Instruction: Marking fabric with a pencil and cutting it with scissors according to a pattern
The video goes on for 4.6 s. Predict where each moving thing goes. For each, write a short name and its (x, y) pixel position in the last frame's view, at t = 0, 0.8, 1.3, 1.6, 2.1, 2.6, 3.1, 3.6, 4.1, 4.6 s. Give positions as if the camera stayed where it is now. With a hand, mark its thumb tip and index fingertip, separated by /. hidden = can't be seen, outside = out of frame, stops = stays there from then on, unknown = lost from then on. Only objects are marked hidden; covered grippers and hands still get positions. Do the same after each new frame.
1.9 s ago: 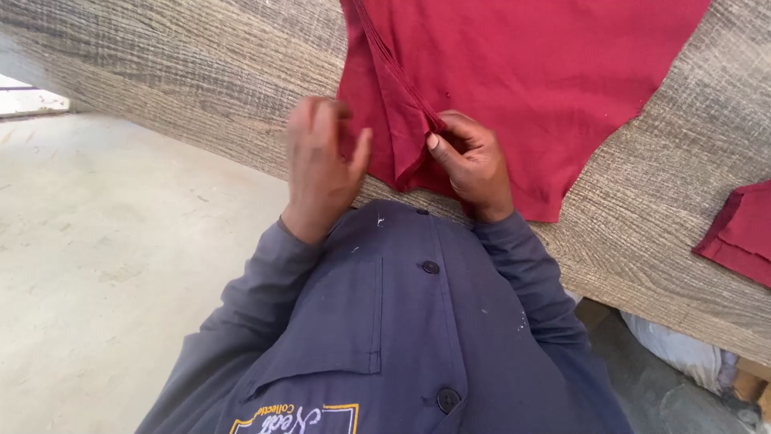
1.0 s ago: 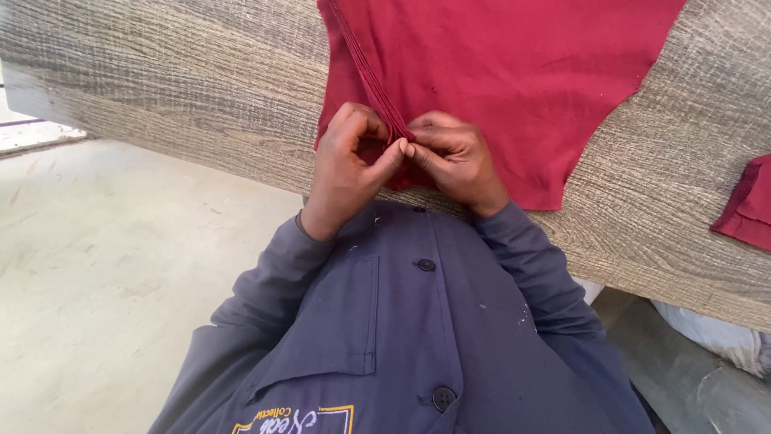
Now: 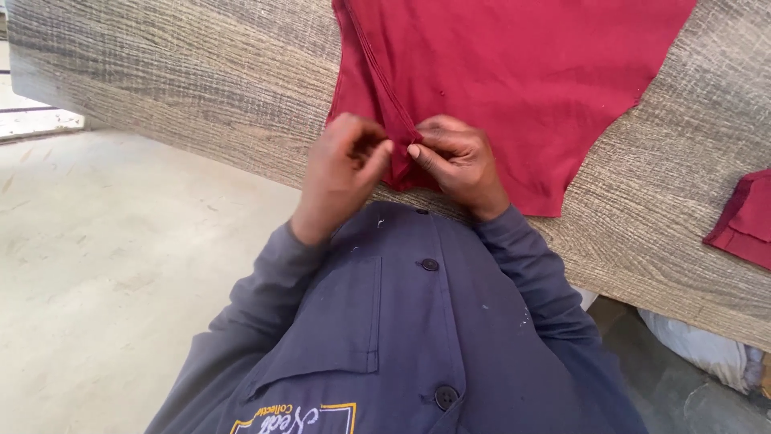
stack of red fabric shirt panels: (496, 78) (500, 78) (499, 76) (498, 76) (506, 70) (504, 59) (511, 56) (513, 54) stops
left hand: (392, 143)/(385, 136) (407, 144)/(391, 140) (405, 144)/(390, 142) (406, 146)/(390, 142) (417, 156)/(405, 139) (346, 147)/(327, 131) (353, 140)/(325, 120) (350, 121)/(335, 118) (409, 131)/(383, 106) (381, 130)/(351, 103)
right hand: (410, 146)/(405, 141) (406, 146)/(408, 147) (406, 147)/(407, 145) (405, 146)/(406, 144) (405, 142)/(414, 129) (498, 99)/(492, 102) (517, 98)/(506, 100) (542, 103)/(542, 92) (544, 108)/(553, 89) (542, 106)/(553, 87)

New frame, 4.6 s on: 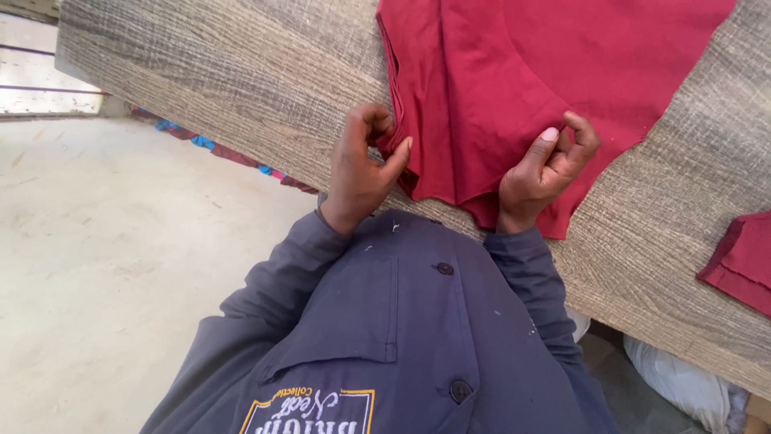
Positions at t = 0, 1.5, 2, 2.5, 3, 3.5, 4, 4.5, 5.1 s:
stack of red fabric shirt panels: (542, 84) (539, 77) (542, 69) (539, 66) (534, 82) (539, 84) (540, 87) (530, 86) (530, 86)
left hand: (408, 140)/(385, 112) (377, 149)/(360, 127) (392, 159)/(391, 149) (384, 157)/(382, 151) (363, 150)/(354, 130) (369, 143)/(359, 131) (394, 146)/(381, 144) (470, 159)/(473, 143) (471, 159)/(472, 153)
right hand: (558, 134)/(570, 118) (546, 133)/(549, 116) (544, 134)/(542, 117) (541, 134)/(539, 116) (544, 133)/(540, 114) (544, 133)/(539, 114) (538, 135)/(528, 118) (469, 159)/(475, 145) (467, 158)/(473, 143)

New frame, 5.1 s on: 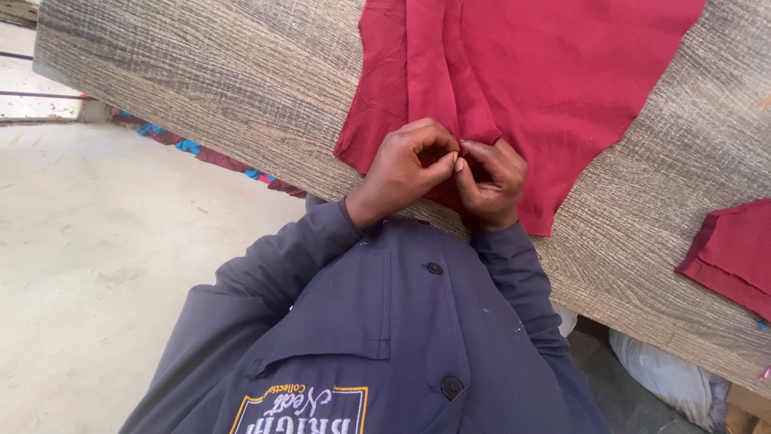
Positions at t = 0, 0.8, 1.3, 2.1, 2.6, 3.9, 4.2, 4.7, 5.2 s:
stack of red fabric shirt panels: (513, 84) (520, 87) (521, 82) (519, 82) (519, 82) (518, 61) (520, 69) (513, 79) (491, 127)
left hand: (458, 157)/(459, 151) (457, 154)/(455, 151) (278, 158)/(269, 160) (362, 141)/(350, 141) (341, 149)/(329, 144) (401, 117)/(413, 114) (350, 122)/(386, 130) (368, 138)/(366, 138) (368, 138)/(370, 133)
right hand: (454, 156)/(459, 141) (458, 155)/(456, 142) (480, 151)/(474, 143) (490, 146)/(480, 142) (493, 149)/(485, 143) (470, 152)/(465, 140) (363, 168)/(373, 165) (481, 175)/(471, 170) (473, 284)/(456, 272)

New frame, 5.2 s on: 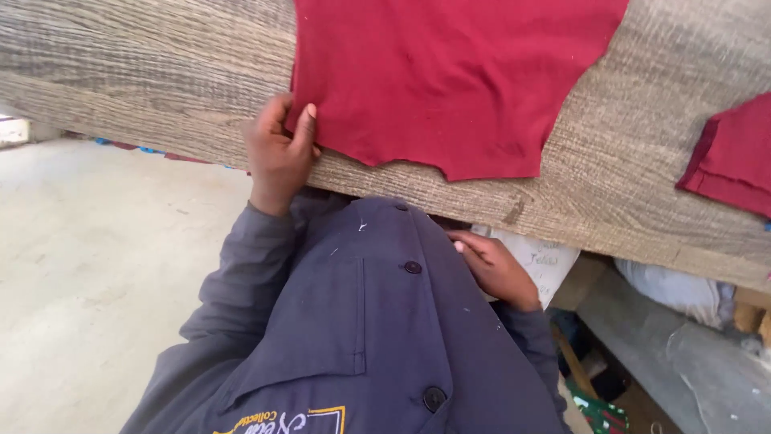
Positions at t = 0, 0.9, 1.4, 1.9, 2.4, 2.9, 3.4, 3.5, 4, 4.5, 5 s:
stack of red fabric shirt panels: (446, 66) outside outside outside outside outside (442, 31) (442, 34) (434, 45) (432, 57) (419, 70)
pink striped pencil: outside outside outside outside outside (761, 220) (728, 249) (684, 231) (634, 275) (664, 267) (609, 199)
red fabric scrap: hidden (742, 203) (742, 203) (742, 203) (742, 203) (742, 203) (717, 207) (702, 210) (625, 213) (608, 200) (569, 186)
left hand: (309, 106)/(311, 100) (312, 104)/(306, 117) (315, 107)/(307, 112) (320, 116)/(308, 127) (302, 119)/(297, 123) (301, 124)/(298, 125) (303, 135)/(300, 127) (302, 135)/(298, 128) (305, 138)/(305, 134) (305, 140)/(305, 133) (303, 134)/(301, 125)
right hand: (458, 242)/(438, 233) (639, 278)/(592, 261) (758, 255)/(765, 271) outside (729, 199)/(728, 201) (735, 193)/(730, 193) (696, 227)/(688, 222) (655, 216)/(643, 212) (611, 246)/(620, 221) (640, 233)/(642, 223) (574, 182)/(599, 193)

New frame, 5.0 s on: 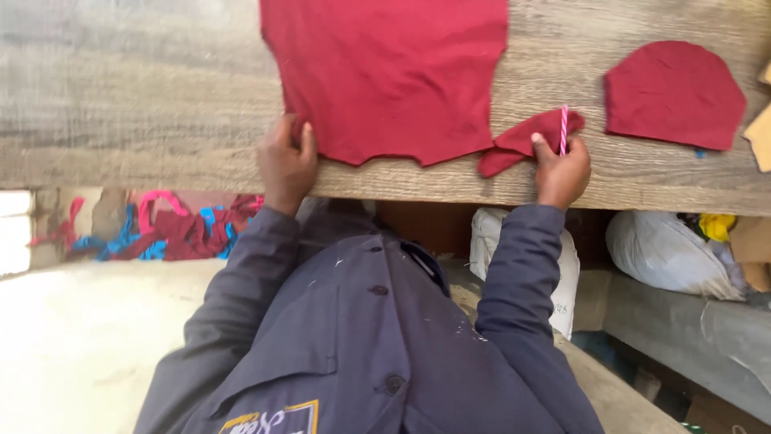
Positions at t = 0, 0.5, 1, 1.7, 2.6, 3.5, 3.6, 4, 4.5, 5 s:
stack of red fabric shirt panels: (385, 54) (351, 59) (380, 73) (384, 85) (394, 81) (393, 76) (394, 75) (391, 78) (389, 82) (388, 84)
pink striped pencil: (564, 133) (517, 139) (439, 150) (396, 152) (393, 161) (393, 155) (393, 154) (393, 152) (394, 148) (396, 142)
red fabric scrap: (530, 136) (465, 165) (30, 331) hidden hidden hidden hidden hidden hidden hidden
left hand: (306, 125)/(303, 120) (298, 134)/(300, 138) (304, 138)/(302, 136) (298, 136)/(292, 145) stops
right hand: (534, 138)/(557, 142) (538, 132)/(518, 129) (418, 146)/(395, 161) (373, 152)/(371, 152) (370, 163)/(372, 164) (370, 155)/(371, 156) (371, 153)/(372, 155) (371, 151)/(372, 152) (372, 146)/(371, 144) (380, 137)/(376, 135)

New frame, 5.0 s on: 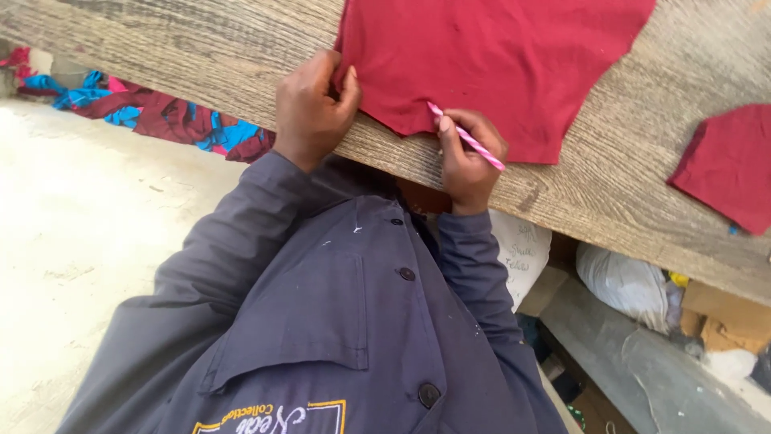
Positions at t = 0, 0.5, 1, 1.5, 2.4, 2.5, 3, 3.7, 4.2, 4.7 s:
stack of red fabric shirt panels: (484, 54) (481, 65) (477, 67) (478, 65) (481, 65) (485, 60) (491, 48) (478, 75) (477, 89) (479, 84)
pink striped pencil: (466, 136) (465, 140) (476, 136) (488, 136) (458, 146) (457, 147) (495, 148) (526, 153) (533, 166) (528, 170)
right hand: (447, 118)/(443, 114) (443, 121)/(441, 119) (463, 113)/(459, 111) (478, 113)/(475, 111) (431, 131)/(430, 127) (430, 131)/(430, 129) (466, 137)/(461, 140) (501, 142)/(495, 145) (507, 157)/(500, 156) (501, 161)/(494, 163)

